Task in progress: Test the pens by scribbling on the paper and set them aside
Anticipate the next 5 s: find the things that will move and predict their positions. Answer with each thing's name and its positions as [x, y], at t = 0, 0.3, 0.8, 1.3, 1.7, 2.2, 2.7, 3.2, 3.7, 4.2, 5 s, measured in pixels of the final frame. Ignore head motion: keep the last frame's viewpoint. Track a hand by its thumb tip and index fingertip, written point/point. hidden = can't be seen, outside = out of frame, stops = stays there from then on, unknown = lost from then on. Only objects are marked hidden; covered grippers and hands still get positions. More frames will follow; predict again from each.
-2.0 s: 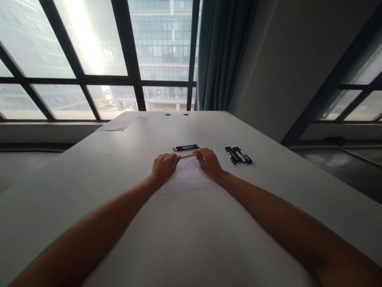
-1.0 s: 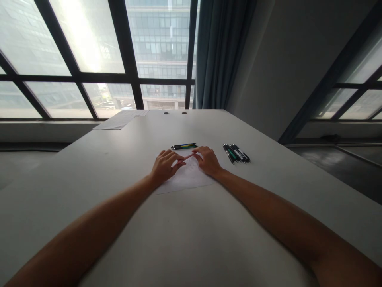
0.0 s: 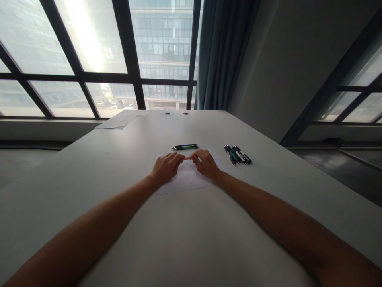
pink pen: [181, 159] [181, 159] [180, 157] [168, 154] [178, 156] [180, 160] [179, 160] [178, 160] stops
left hand: [183, 160]/[184, 159] [183, 161]/[184, 160] [183, 158]/[182, 158] [175, 150]/[178, 152] [182, 158]/[182, 155] [184, 160]/[180, 160] stops
right hand: [190, 155]/[190, 161] [190, 157]/[189, 160] [189, 156]/[192, 160] [183, 164]/[185, 163] [193, 154]/[190, 158] [190, 158]/[190, 162] [189, 158]/[189, 158] [191, 157]/[190, 157] [189, 155]/[189, 157] [194, 154]/[193, 154] [207, 153]/[204, 152]

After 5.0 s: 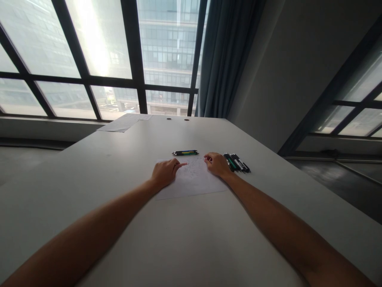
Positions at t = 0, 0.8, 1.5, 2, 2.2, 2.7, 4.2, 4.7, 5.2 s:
pink pen: [175, 167] [174, 166] [167, 165] [167, 165] [167, 166] [168, 166] [167, 173] [168, 167] [168, 165]
thin ink refill of the pink pen: hidden [190, 164] [186, 165] [186, 166] [186, 167] [186, 168] [199, 165] [198, 160] [196, 161]
left hand: [182, 164]/[178, 165] [181, 165]/[179, 166] [184, 166]/[175, 168] [184, 166]/[175, 169] [184, 166]/[174, 169] [185, 168]/[175, 171] [179, 171]/[179, 171] [180, 165]/[179, 167] [178, 161]/[177, 162]
right hand: [207, 160]/[204, 159] [194, 163]/[193, 164] [192, 166]/[192, 166] [202, 162]/[201, 162] [203, 163]/[202, 163] [188, 168]/[188, 170] [201, 165]/[200, 166] [199, 161]/[199, 162] [199, 160]/[197, 162]

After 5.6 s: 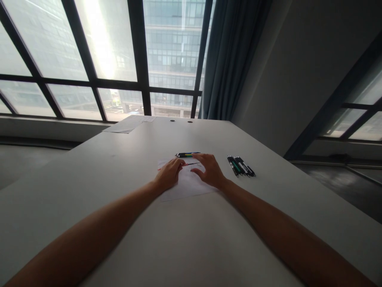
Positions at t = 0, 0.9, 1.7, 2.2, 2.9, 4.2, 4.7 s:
right hand: [194, 166]/[191, 159] [198, 163]/[197, 165] [193, 164]/[192, 159] [196, 158]/[195, 160] [198, 161]/[193, 162] [192, 164]/[189, 165] [189, 165]/[187, 167]

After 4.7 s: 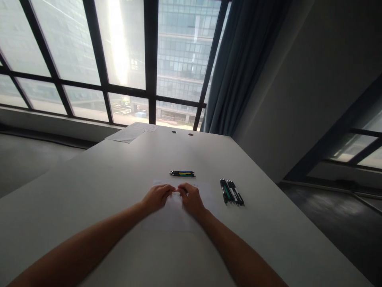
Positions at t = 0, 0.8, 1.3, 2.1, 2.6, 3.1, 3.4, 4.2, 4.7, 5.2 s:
pink pen: [168, 191] [167, 191] [170, 192] [170, 191] [180, 186] [176, 190] [192, 187] [207, 185] [205, 181] [208, 188]
left hand: [171, 192]/[175, 191] [173, 193]/[177, 192] [173, 193]/[178, 193] [173, 193]/[177, 192] [170, 189]/[173, 188] [175, 193]/[174, 191] [173, 195]/[174, 191] [171, 197]/[172, 198] [174, 202]/[176, 195] [171, 200]/[176, 196]
right hand: [179, 189]/[177, 190] [181, 191]/[180, 192] [179, 192]/[181, 194] [180, 191]/[180, 194] [192, 183]/[191, 188] [179, 192]/[175, 185] [189, 186]/[190, 191] [227, 174]/[212, 186] [207, 174]/[200, 181] [196, 188]/[198, 190]

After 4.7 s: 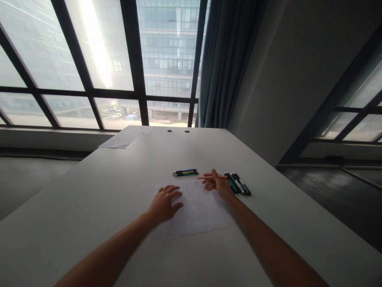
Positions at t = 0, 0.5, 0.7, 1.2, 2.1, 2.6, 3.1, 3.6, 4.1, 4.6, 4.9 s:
pink pen: [212, 178] [215, 184] [214, 183] [211, 184] [193, 194] [244, 164] [244, 180] [243, 184] stops
green pen with black grip: [186, 174] [186, 174] [186, 174] [186, 174] [186, 174] [186, 174] [186, 174] [187, 174] [189, 172] [165, 185] [174, 190]
left hand: [182, 203]/[183, 195] [179, 202]/[183, 197] [180, 201]/[183, 197] [181, 201]/[183, 195] [185, 205]/[196, 204] [177, 194]/[179, 195] [176, 196]/[177, 197] [176, 198]/[177, 196] [176, 194]/[178, 189] [169, 184]/[173, 183] [177, 191]/[181, 185]
right hand: [212, 170]/[205, 178] [202, 185]/[204, 187] [202, 185]/[205, 188] [202, 180]/[202, 182] [193, 190]/[192, 186] [241, 171]/[240, 157] [245, 175]/[241, 174] [193, 175]/[192, 174] [195, 176]/[194, 178] [195, 181]/[192, 181] [198, 182]/[192, 186]

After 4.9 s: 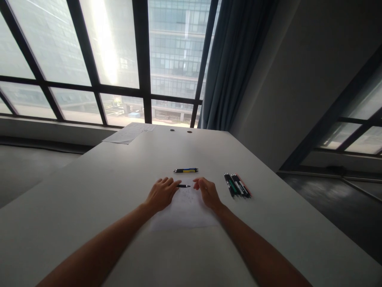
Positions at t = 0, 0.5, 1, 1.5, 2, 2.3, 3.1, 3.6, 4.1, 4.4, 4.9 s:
green pen with black grip: [176, 186] [185, 184] [184, 185] [182, 186] [175, 188] [175, 188] [174, 190] [173, 190] [171, 189] [168, 190] [165, 190]
left hand: [178, 187]/[182, 182] [178, 187]/[179, 184] [181, 190]/[179, 187] [183, 191]/[185, 183] [179, 190]/[183, 187] [177, 188]/[181, 186] [178, 190]/[181, 189] [178, 190]/[181, 189] [177, 189]/[179, 189] [183, 192]/[173, 191] [180, 189]/[170, 193]
right hand: [199, 180]/[193, 184] [194, 182]/[192, 182] [195, 182]/[193, 181] [192, 181]/[195, 194] [187, 188]/[188, 191] [189, 185]/[188, 190] [189, 185]/[189, 187] [187, 187]/[187, 187] [192, 185]/[192, 184] [187, 189]/[187, 188] [202, 182]/[198, 183]

